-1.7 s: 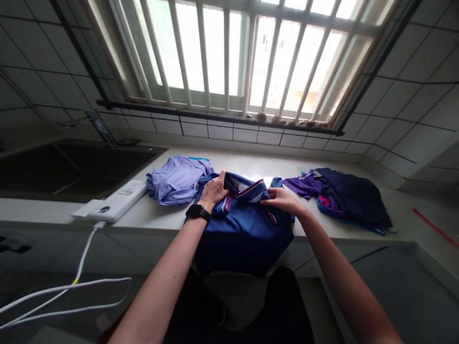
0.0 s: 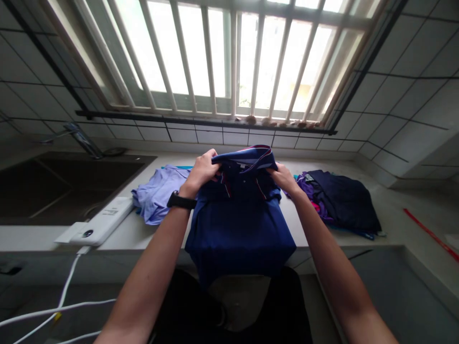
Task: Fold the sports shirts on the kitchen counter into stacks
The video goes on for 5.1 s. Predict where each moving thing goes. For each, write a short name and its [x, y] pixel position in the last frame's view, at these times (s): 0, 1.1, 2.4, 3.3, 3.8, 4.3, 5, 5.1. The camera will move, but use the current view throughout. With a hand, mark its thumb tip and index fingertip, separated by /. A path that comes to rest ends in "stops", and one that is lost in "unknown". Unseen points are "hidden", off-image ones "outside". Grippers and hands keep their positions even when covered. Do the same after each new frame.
navy blue polo shirt: [240, 215] [245, 225] [245, 226] [248, 218] [245, 219] [247, 226] stops
left hand: [218, 166]/[220, 161] [217, 186]/[217, 187] [207, 227]/[228, 215] [204, 215]/[218, 203] [205, 237]/[219, 238] [219, 202]/[227, 194] [225, 208]/[229, 195] [230, 232]/[235, 217]
right hand: [265, 170]/[262, 172] [271, 190]/[274, 195] [268, 222]/[259, 213] [289, 222]/[274, 215] [293, 234]/[272, 218] [279, 199]/[273, 185] [277, 195]/[276, 182] [273, 207]/[276, 195]

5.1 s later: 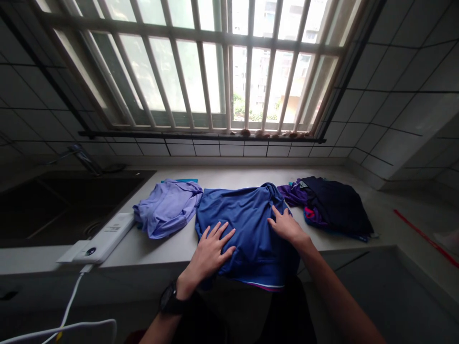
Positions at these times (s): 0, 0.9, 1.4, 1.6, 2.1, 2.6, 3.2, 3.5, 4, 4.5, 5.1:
left hand: [230, 243]/[234, 227] [233, 294]/[234, 288] [217, 209]/[213, 206] [215, 209]/[212, 207] [216, 209]/[213, 210] [209, 214]/[206, 208] [207, 218]/[209, 214] [214, 269]/[222, 250] [199, 224]/[203, 226] [156, 177]/[155, 193] [220, 210]/[219, 199]
right hand: [270, 215]/[272, 203] [267, 199]/[268, 196] [265, 186]/[263, 189] [265, 188]/[264, 185] [265, 201]/[264, 196] [240, 190]/[239, 188] [285, 257]/[279, 257] [295, 260]/[275, 236] [284, 225]/[280, 226] [335, 194]/[321, 167] [258, 200]/[264, 186]

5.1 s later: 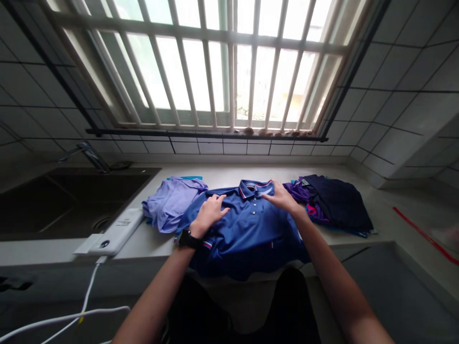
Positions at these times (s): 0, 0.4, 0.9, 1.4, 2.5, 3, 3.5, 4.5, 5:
left hand: [224, 205]/[224, 195] [225, 209]/[226, 201] [223, 207]/[221, 201] [220, 208]/[215, 199] [226, 199]/[223, 197] [229, 200]/[228, 194] stops
right hand: [261, 196]/[267, 183] [274, 219]/[275, 216] unknown

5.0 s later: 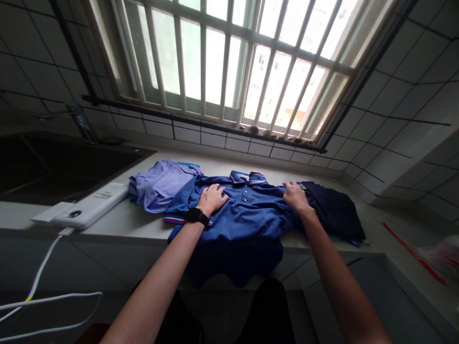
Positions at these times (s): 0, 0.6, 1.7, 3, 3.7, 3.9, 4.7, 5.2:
left hand: [225, 194]/[224, 189] [222, 192]/[218, 190] [187, 209]/[176, 207] [225, 198]/[226, 193] stops
right hand: [284, 192]/[280, 185] [244, 191]/[245, 183] [254, 195]/[251, 191] [277, 197]/[269, 200] [295, 278]/[293, 285] [297, 227]/[297, 221] [307, 197]/[301, 190] [288, 202]/[291, 199]

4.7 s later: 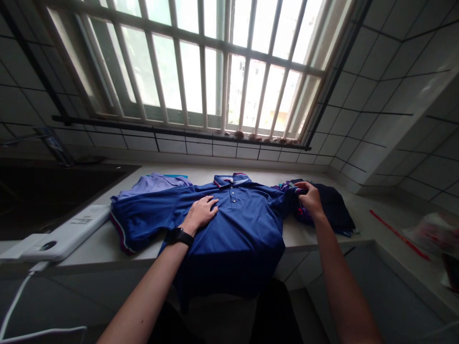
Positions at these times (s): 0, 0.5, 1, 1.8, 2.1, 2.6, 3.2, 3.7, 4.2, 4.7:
left hand: [216, 206]/[218, 201] [216, 207]/[219, 201] [216, 207]/[219, 201] [216, 207]/[218, 201] [217, 208]/[219, 202] [137, 207]/[128, 207] [193, 173]/[186, 179] [210, 221]/[210, 215] [168, 280]/[151, 298] [173, 277]/[172, 277]
right hand: [296, 195]/[291, 189] [279, 203]/[282, 199] [271, 199]/[270, 207] [265, 202]/[263, 194] [263, 206]/[261, 198] [262, 206]/[261, 198] [262, 205]/[261, 198] [262, 206]/[261, 197] [286, 246]/[280, 258] [275, 269]/[271, 264]

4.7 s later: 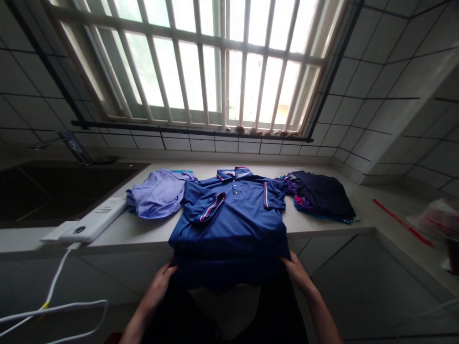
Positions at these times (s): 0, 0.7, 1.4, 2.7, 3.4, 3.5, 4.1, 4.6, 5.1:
navy blue polo shirt: [232, 227] [233, 234] [232, 205] [227, 210] [229, 200] [230, 193] [230, 203] [231, 201] [234, 199]
left hand: [182, 259]/[182, 261] [158, 271]/[148, 250] unknown
right hand: [274, 253]/[272, 251] [301, 249]/[300, 223] [275, 219]/[258, 217] [266, 225]/[259, 224] [276, 188]/[266, 186] [280, 173]/[271, 175] [259, 184]/[258, 180] [275, 192]/[278, 187] [292, 194]/[283, 188]

